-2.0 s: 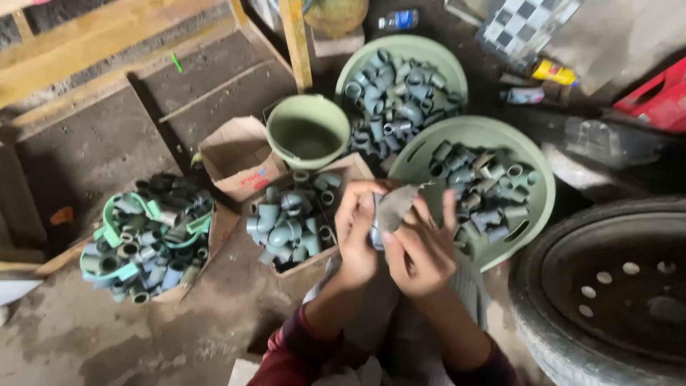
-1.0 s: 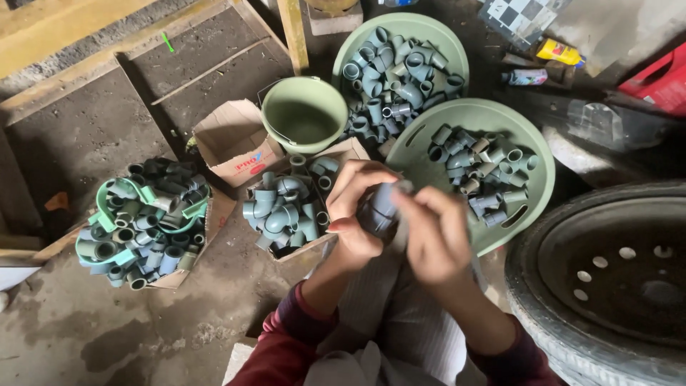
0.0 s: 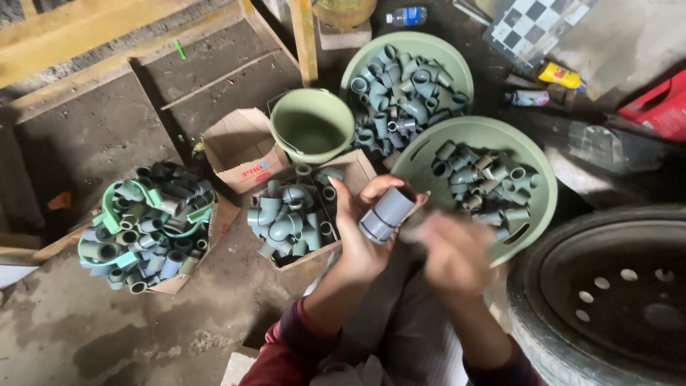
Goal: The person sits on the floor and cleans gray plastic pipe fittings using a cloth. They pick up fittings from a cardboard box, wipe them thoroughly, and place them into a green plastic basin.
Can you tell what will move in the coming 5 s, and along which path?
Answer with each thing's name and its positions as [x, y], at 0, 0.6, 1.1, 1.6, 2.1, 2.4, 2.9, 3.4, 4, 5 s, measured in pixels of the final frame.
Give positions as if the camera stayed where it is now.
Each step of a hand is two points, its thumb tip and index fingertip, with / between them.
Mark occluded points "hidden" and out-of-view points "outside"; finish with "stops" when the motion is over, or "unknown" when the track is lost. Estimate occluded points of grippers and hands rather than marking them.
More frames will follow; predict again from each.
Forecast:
blue-gray straight pipe fitting: [387, 214] [384, 211] [388, 222] [387, 234] [383, 225] [389, 219] [392, 226] [388, 237] [380, 237] [378, 238]
gray-brown wiping cloth: [416, 231] [393, 227] [402, 224] [403, 237] [382, 241] [387, 232] [409, 228] [401, 215] [387, 232] [416, 220]
left hand: [329, 180]/[402, 182] [315, 190]/[404, 180] [357, 289]/[377, 176] [313, 188]/[383, 173] [304, 232]/[361, 177] [306, 244]/[367, 173] [325, 279]/[343, 191] [332, 239]/[372, 207] [312, 242]/[357, 192] [315, 284]/[300, 211]
right hand: [409, 219]/[402, 218] [403, 233]/[399, 232] [413, 216]/[418, 199] [410, 250]/[404, 247] [387, 276]/[381, 271] [392, 242]/[386, 236] [416, 206]/[419, 207] [408, 223]/[421, 220] [395, 257]/[391, 252] [444, 207]/[440, 207]

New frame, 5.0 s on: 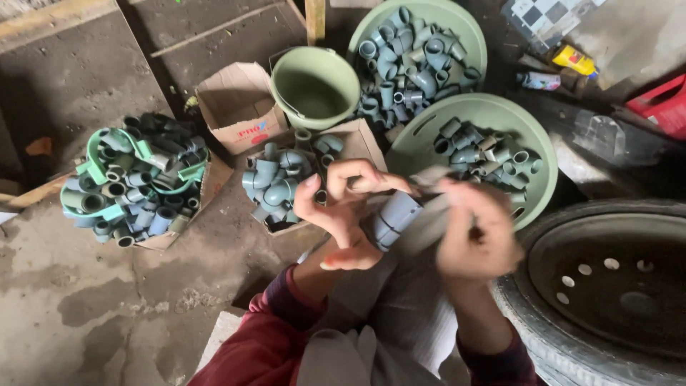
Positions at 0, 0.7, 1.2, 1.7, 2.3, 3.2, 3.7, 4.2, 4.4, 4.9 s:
blue-gray straight pipe fitting: [394, 220] [393, 218] [397, 208] [391, 188] [373, 221] [400, 209] [397, 217] [388, 217] stops
gray-brown wiping cloth: [431, 204] [435, 223] [400, 227] [425, 228] [447, 236] [423, 231] [419, 232] [416, 235] [408, 236] [399, 235]
left hand: [323, 263]/[313, 184] [330, 285]/[314, 191] [323, 276]/[312, 184] [328, 157]/[398, 134] [340, 162]/[382, 188] [400, 188]/[406, 192] [377, 185]/[402, 204] [379, 191]/[396, 201] [374, 190]/[397, 206] [380, 196]/[392, 185]
right hand: [462, 192]/[459, 192] [479, 224]/[476, 224] [406, 245]/[404, 244] [448, 234]/[465, 247] [423, 234]/[442, 226] [422, 227]/[436, 203] [420, 221]/[419, 210] [404, 243]/[422, 214] [399, 243]/[412, 220] [406, 238]/[416, 187]

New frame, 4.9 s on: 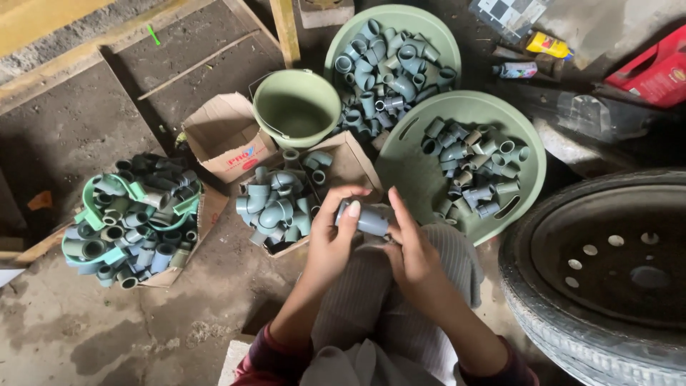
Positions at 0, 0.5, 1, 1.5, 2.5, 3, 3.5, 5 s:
blue-gray straight pipe fitting: [364, 219] [371, 213] [359, 216] [356, 224] [385, 222] [382, 218] [373, 215] [383, 209]
gray-brown wiping cloth: [381, 236] [374, 243] [371, 248] [369, 254] [406, 246] [443, 232] [388, 223] [398, 234]
left hand: [355, 201]/[366, 189] [357, 224]/[331, 164] [354, 230]/[337, 157] [355, 220]/[359, 161] [389, 198]/[388, 173] [419, 220]/[399, 206] [377, 231]/[377, 197] [377, 226]/[378, 208]
right hand: [388, 239]/[390, 187] [387, 233]/[411, 183] [378, 249]/[392, 181] [372, 254]/[390, 184] [410, 241]/[398, 231] [472, 238]/[466, 243] [374, 235]/[387, 217] [412, 207]/[406, 224]

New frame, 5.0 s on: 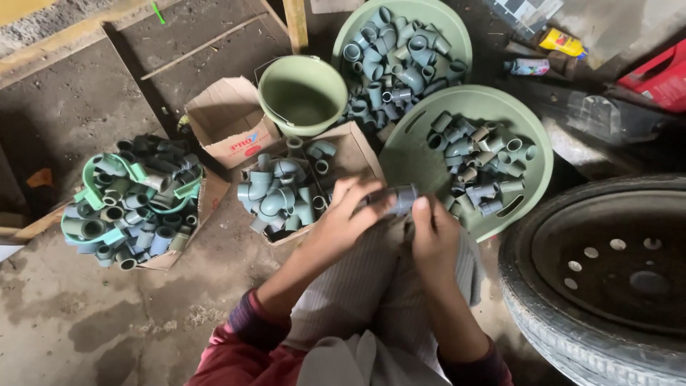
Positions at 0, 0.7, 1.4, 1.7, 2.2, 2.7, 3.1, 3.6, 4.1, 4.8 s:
blue-gray straight pipe fitting: [390, 200] [379, 214] [391, 215] [360, 197] [376, 188] [348, 168] [337, 175] [334, 181] stops
gray-brown wiping cloth: [403, 227] [407, 223] [412, 233] [417, 238] [423, 243] stops
light gray straight pipe fitting: hidden hidden hidden hidden hidden hidden hidden hidden [456, 247] [448, 170]
left hand: [383, 218]/[386, 200] [370, 186]/[379, 213] [388, 230]/[388, 202] [351, 204]/[352, 186] [378, 201]/[374, 170] [320, 180]/[324, 173] [335, 197]/[332, 186] [419, 197]/[420, 196] [446, 238]/[448, 240] [442, 184]/[459, 155]
right hand: [420, 200]/[412, 217] [381, 231]/[402, 219] [413, 235]/[413, 224] [450, 257]/[437, 233] [391, 218]/[414, 157] [358, 173]/[352, 160] [342, 176]/[336, 166] [444, 201]/[449, 193] [446, 244]/[462, 247] [470, 203]/[487, 163]

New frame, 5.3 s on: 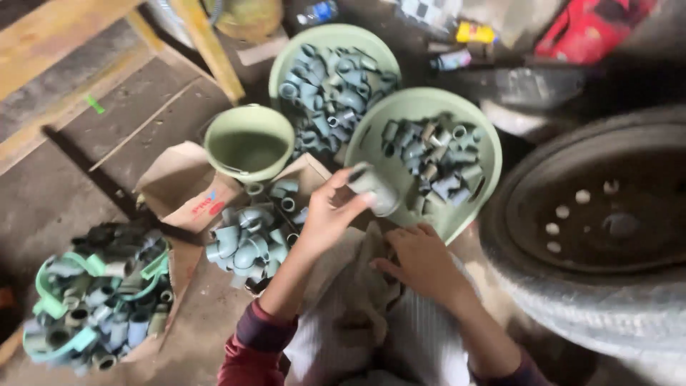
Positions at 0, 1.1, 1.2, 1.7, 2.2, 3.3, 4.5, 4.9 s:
gray-brown wiping cloth: [362, 284] [396, 222] [400, 215] [364, 228] [334, 231] [341, 239] [345, 242] [361, 233]
light gray straight pipe fitting: [374, 190] [325, 224] [323, 221] [342, 215] [326, 216] [314, 230] [316, 230] [333, 247]
left hand: [373, 197]/[366, 169] [300, 220]/[316, 177] [295, 215]/[310, 171] [334, 202]/[335, 170] [307, 201]/[311, 175] [256, 259]/[310, 195] [248, 232]/[318, 191] [251, 284]/[288, 194]
right hand: [375, 261]/[387, 240] [407, 259]/[406, 222] [418, 233]/[416, 226] [350, 220]/[349, 222] [340, 237]/[321, 246] [340, 244]/[337, 237] [337, 251]/[331, 247] [364, 228]/[358, 229]

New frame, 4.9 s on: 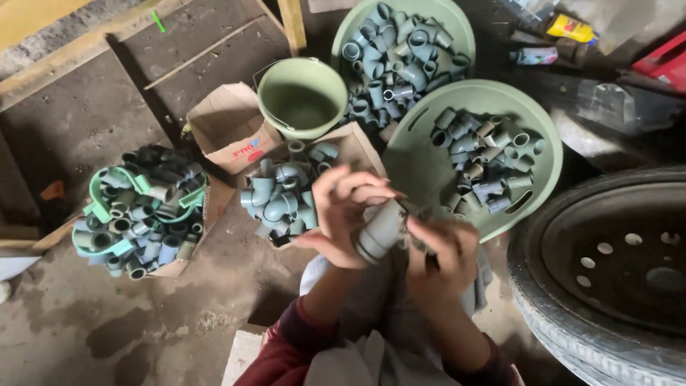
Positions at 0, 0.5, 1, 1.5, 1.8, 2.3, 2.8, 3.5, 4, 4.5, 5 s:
gray-brown wiping cloth: [412, 225] [388, 219] [400, 229] [387, 234] [411, 227] [388, 221] [395, 219] [414, 207] [468, 204] [406, 233] [403, 249]
light gray straight pipe fitting: [381, 232] [382, 220] [380, 214] [367, 192] [379, 208] [388, 211] [388, 200] [377, 196] [388, 201] [392, 193] [394, 194]
left hand: [294, 247]/[347, 167] [342, 284]/[346, 183] [318, 183]/[390, 162] [320, 175]/[370, 159] [325, 181]/[394, 166] [339, 181]/[405, 181] [333, 191]/[398, 170] [336, 191]/[383, 178] [361, 193]/[373, 159] [395, 202]/[374, 158] [393, 199]/[369, 153]
right hand: [415, 221]/[409, 221] [380, 247]/[370, 241] [394, 223]/[389, 219] [392, 223]/[379, 223] [405, 211]/[411, 215] [387, 229]/[380, 232] [409, 227]/[398, 218] [440, 205]/[427, 195] [476, 191]/[484, 194] [405, 232]/[413, 214] [412, 216]/[402, 224]

